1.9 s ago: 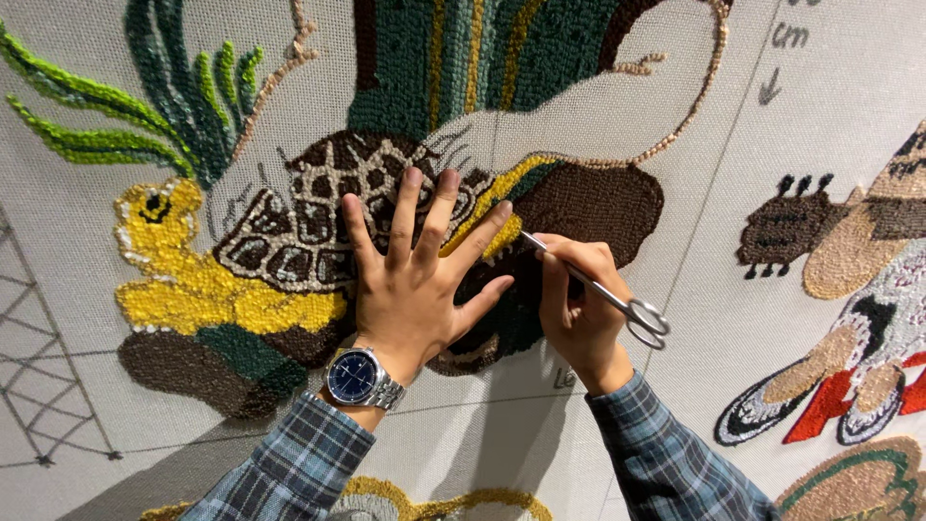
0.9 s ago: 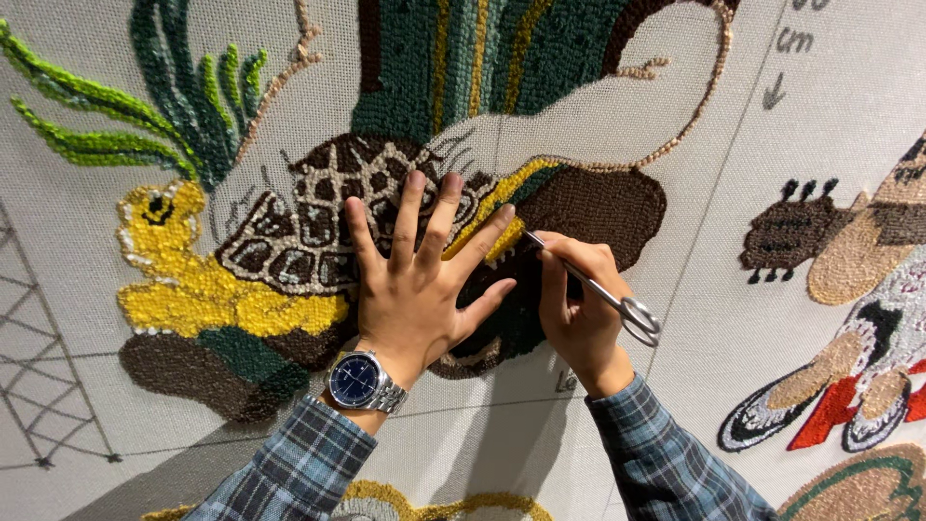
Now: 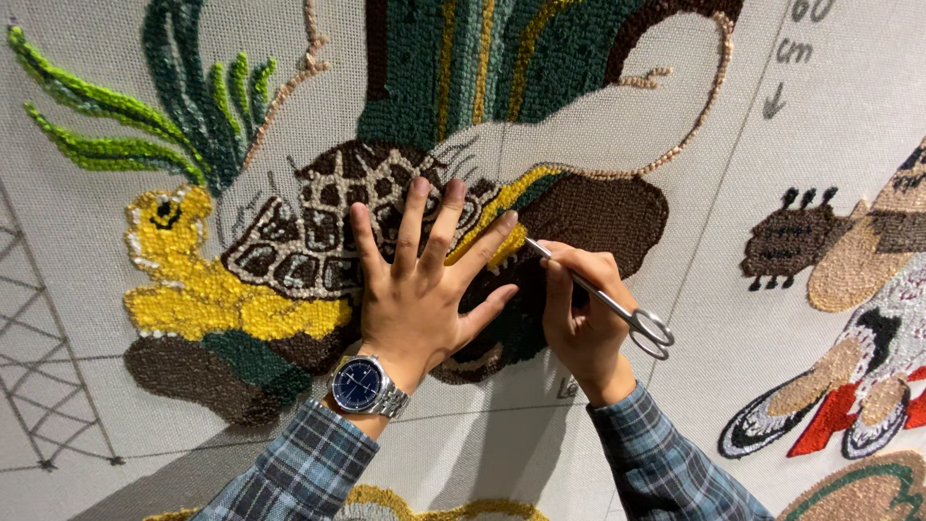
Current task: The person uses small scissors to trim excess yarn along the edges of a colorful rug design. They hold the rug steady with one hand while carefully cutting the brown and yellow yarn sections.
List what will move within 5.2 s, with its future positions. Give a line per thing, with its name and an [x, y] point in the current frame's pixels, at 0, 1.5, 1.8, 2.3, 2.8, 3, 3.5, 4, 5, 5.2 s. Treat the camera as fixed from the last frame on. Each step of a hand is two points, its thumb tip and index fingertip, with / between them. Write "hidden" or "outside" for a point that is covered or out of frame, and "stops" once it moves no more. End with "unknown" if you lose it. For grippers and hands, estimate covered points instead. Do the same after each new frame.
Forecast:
small silver scissors: [603, 298] [590, 288] [597, 293] [603, 297] [594, 289] [603, 298] [597, 291] [594, 285] stops

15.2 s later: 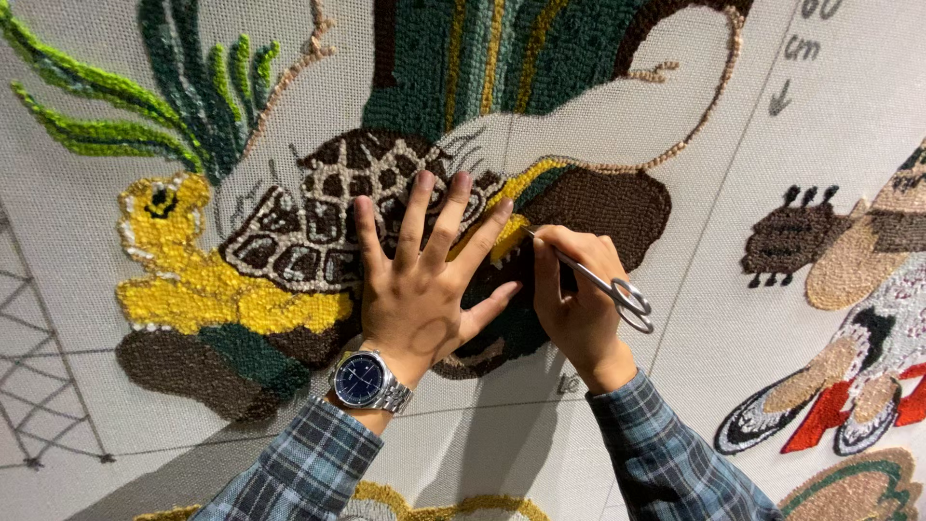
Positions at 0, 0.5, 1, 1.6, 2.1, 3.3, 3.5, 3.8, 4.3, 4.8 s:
small silver scissors: [592, 278] [595, 281] [593, 280] [611, 284] [605, 282] [591, 276] [600, 284] [595, 283] [591, 286] [606, 292]

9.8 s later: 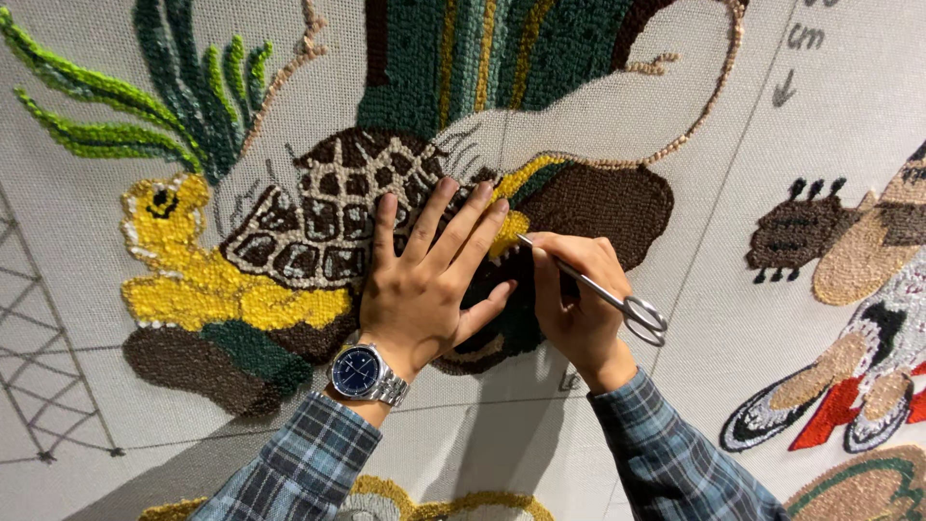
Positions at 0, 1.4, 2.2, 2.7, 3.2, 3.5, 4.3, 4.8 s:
small silver scissors: [596, 288] [606, 299] [593, 268] [598, 270] [614, 281] [602, 275] [604, 278] [606, 281]
right hand: [538, 249]/[537, 243] [562, 275]/[562, 254] [543, 250]/[542, 238] [548, 248]/[548, 237] [560, 257]/[561, 243] [551, 250]/[549, 240] stops

